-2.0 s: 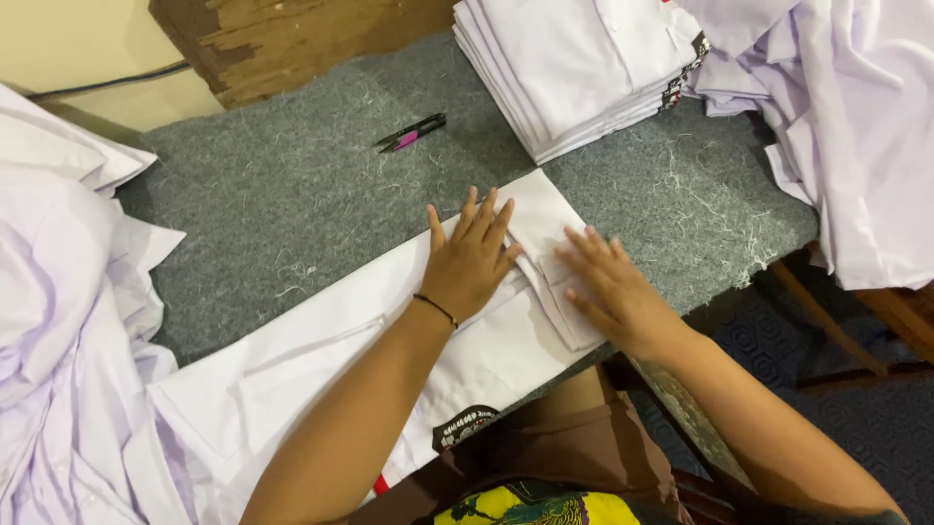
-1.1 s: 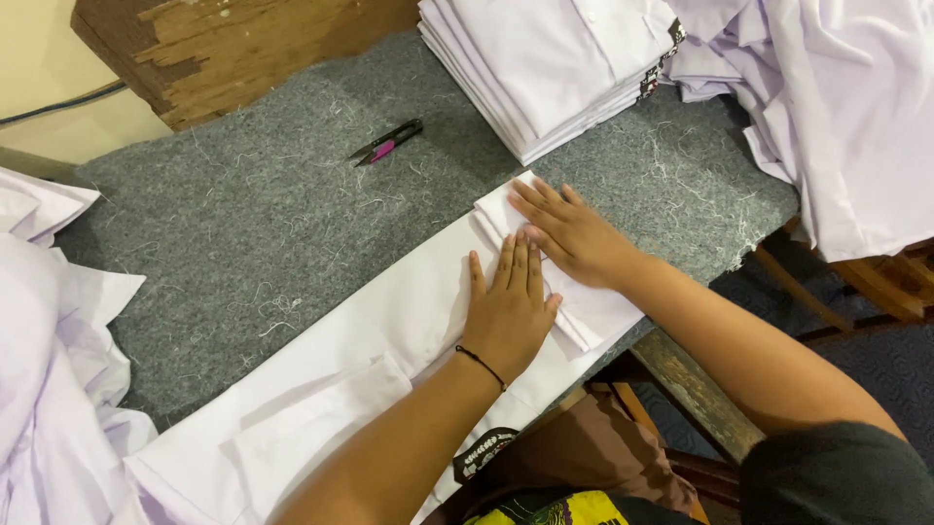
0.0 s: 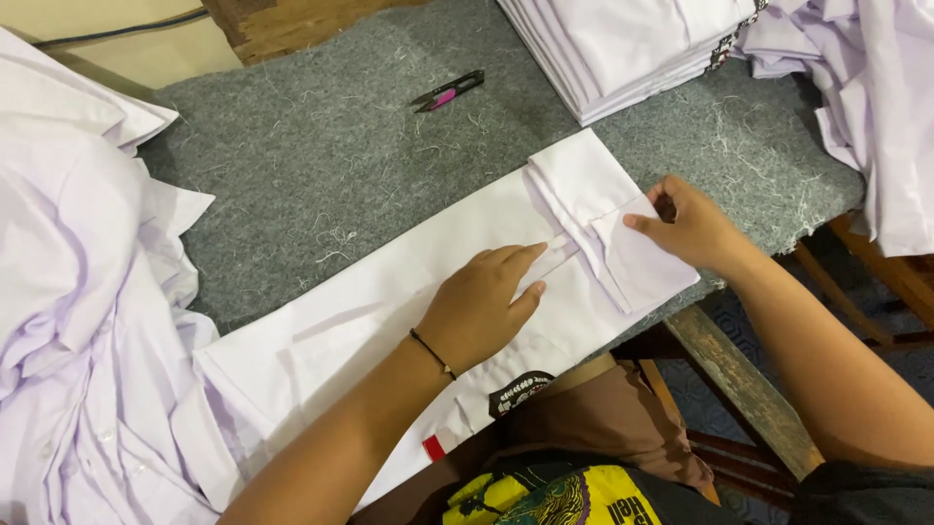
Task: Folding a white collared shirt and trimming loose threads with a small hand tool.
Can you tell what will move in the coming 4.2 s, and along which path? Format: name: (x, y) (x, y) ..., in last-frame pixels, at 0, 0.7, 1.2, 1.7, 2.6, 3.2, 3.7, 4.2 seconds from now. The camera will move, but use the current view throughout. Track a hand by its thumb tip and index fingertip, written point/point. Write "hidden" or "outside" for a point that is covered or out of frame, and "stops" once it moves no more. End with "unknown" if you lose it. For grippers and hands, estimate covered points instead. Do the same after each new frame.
white collared shirt with flag patch: (430, 318) (420, 308) (420, 312) (426, 315) (447, 311) (342, 383) (341, 388) (333, 394)
left hand: (538, 287)/(541, 250) (622, 324)/(628, 297) (629, 343)/(633, 304) (620, 321)/(633, 290) (604, 354)/(606, 307) (433, 355)/(443, 295) (301, 427)/(316, 373) (251, 434)/(249, 394)
right hand: (630, 228)/(651, 215) (618, 250)/(595, 219) (596, 243)/(572, 213) (539, 223)/(526, 174) (622, 219)/(644, 219) (445, 357)/(438, 328) outside/(308, 471) (407, 512)/(375, 467)

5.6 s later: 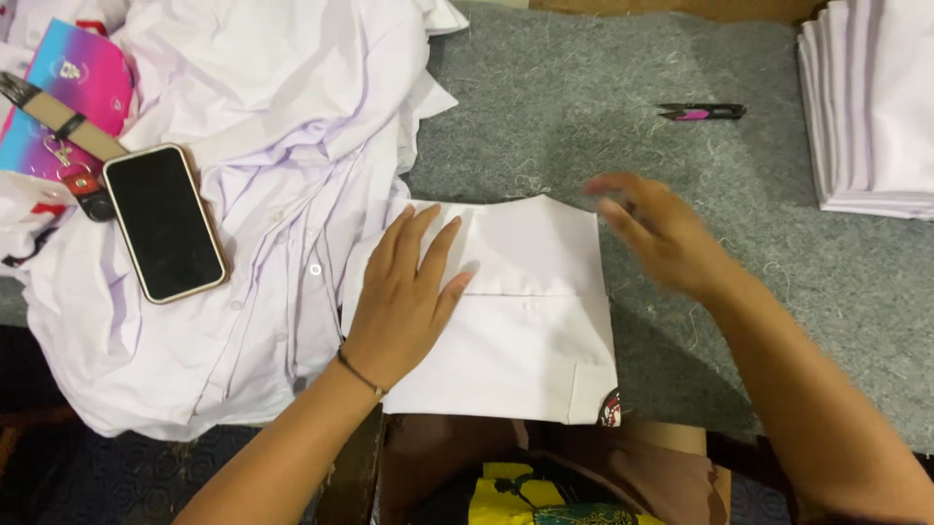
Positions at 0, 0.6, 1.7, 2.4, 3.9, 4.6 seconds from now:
left hand: (469, 272)/(458, 219) (475, 276)/(459, 226) (608, 452)/(644, 375) (488, 322)/(475, 264) (375, 256)/(366, 240) (358, 163)/(345, 194)
right hand: (607, 205)/(591, 184) (578, 224)/(584, 225) (534, 250)/(505, 213) (479, 326)/(472, 263) (444, 343)/(430, 302) (447, 343)/(432, 305)

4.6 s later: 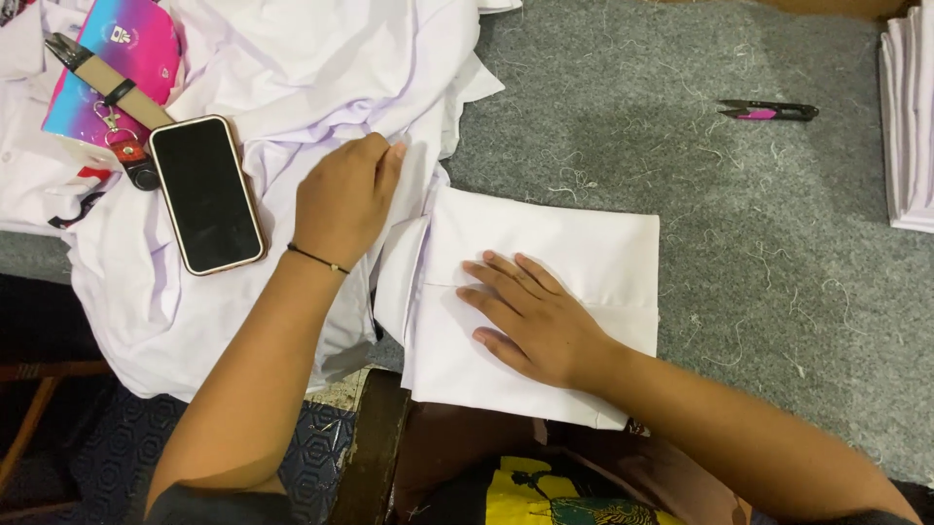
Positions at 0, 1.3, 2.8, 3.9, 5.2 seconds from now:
white collared shirt with flag patch: (528, 303) (520, 310) (675, 229) (662, 212) (661, 218)
left hand: (399, 146)/(383, 178) (421, 352)/(386, 394) (686, 324)/(710, 302) (679, 334)/(710, 298) (676, 309)/(700, 280)
right hand: (478, 338)/(463, 298) (478, 366)/(446, 325) (688, 178)/(676, 166) (669, 180)/(673, 184) (674, 157)/(689, 164)

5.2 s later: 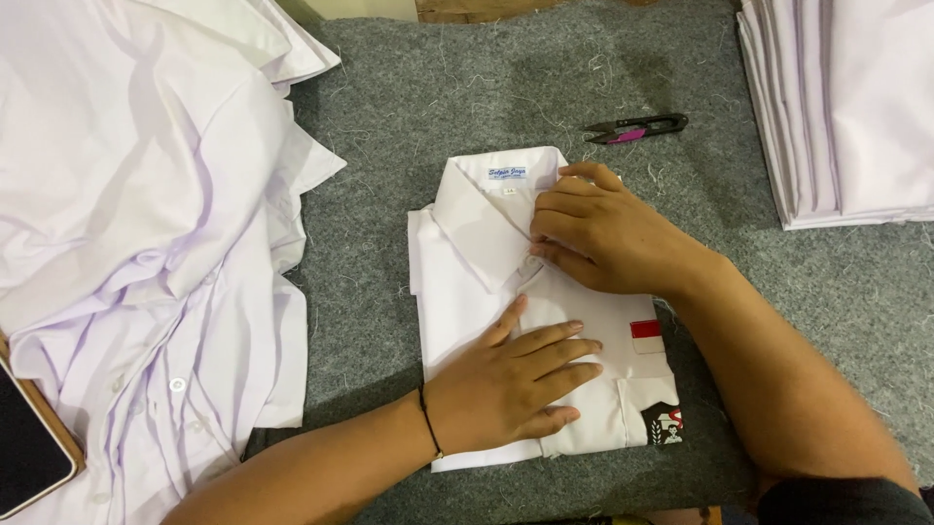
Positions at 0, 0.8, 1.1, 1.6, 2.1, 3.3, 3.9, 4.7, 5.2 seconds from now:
left hand: (576, 413)/(595, 372) (574, 414)/(593, 369) (577, 417)/(599, 369) (569, 424)/(591, 387) (421, 210)/(433, 205) (419, 201)/(417, 206) (414, 203)/(419, 185) (410, 207)/(425, 161) (408, 184)/(422, 170)
right hand: (533, 241)/(552, 244) (531, 265)/(550, 280) (525, 257)/(530, 264) (514, 259)/(517, 262) (611, 192)/(598, 187) (604, 191)/(609, 196) (617, 189)/(609, 179) (625, 180)/(623, 180) (622, 181)/(620, 183)

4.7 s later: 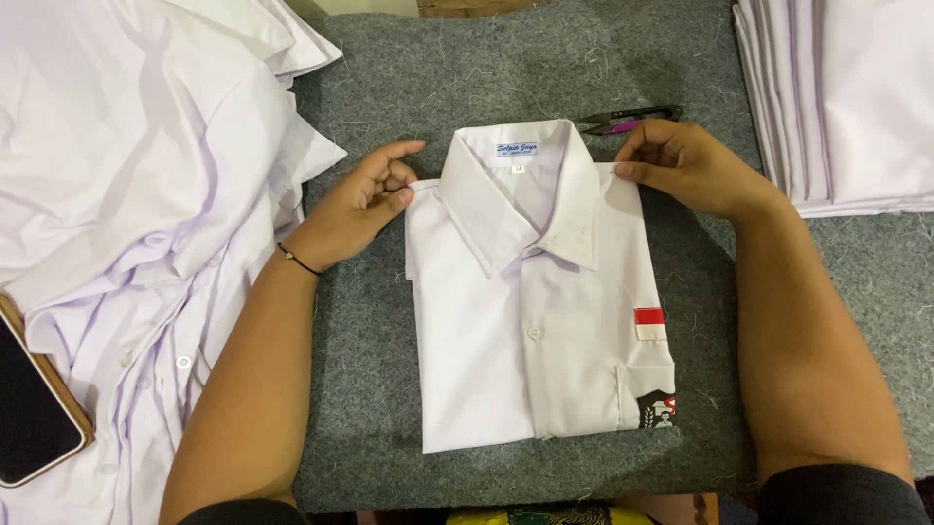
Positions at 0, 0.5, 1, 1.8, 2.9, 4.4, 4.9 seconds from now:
left hand: (409, 193)/(423, 149) (406, 170)/(419, 156) (417, 181)/(428, 160) (425, 288)/(397, 265) (412, 265)/(404, 272) (365, 123)/(369, 141) (560, 317)/(578, 226)
right hand: (620, 168)/(618, 169) (617, 169)/(615, 171) (614, 173)/(612, 174) (614, 172)/(611, 175) (611, 173)/(611, 177) (553, 174)/(551, 167) (636, 285)/(611, 291)

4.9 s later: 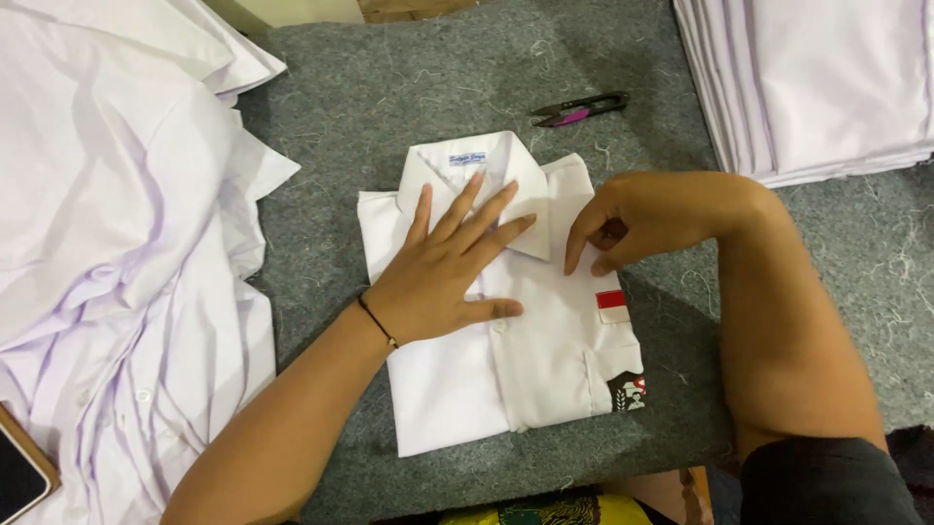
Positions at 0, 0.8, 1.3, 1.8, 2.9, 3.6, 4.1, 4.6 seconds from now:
black and pink thread snips: (579, 109) (579, 109) (579, 109) (579, 109) (579, 109) (630, 112) (675, 326) (653, 351)
left hand: (523, 310)/(532, 219) (522, 306)/(524, 210) (589, 403)/(586, 296) (594, 356)/(599, 338) (592, 348)/(590, 345) (562, 327)/(566, 343) (580, 346)/(586, 347) (580, 336)/(582, 345)
right hand: (595, 272)/(572, 280) (649, 212)/(639, 221) (558, 236)/(541, 167) (561, 232)/(540, 169) (601, 138)/(586, 117) (639, 123)/(638, 120) (664, 341)/(646, 325) (636, 373)/(636, 355)

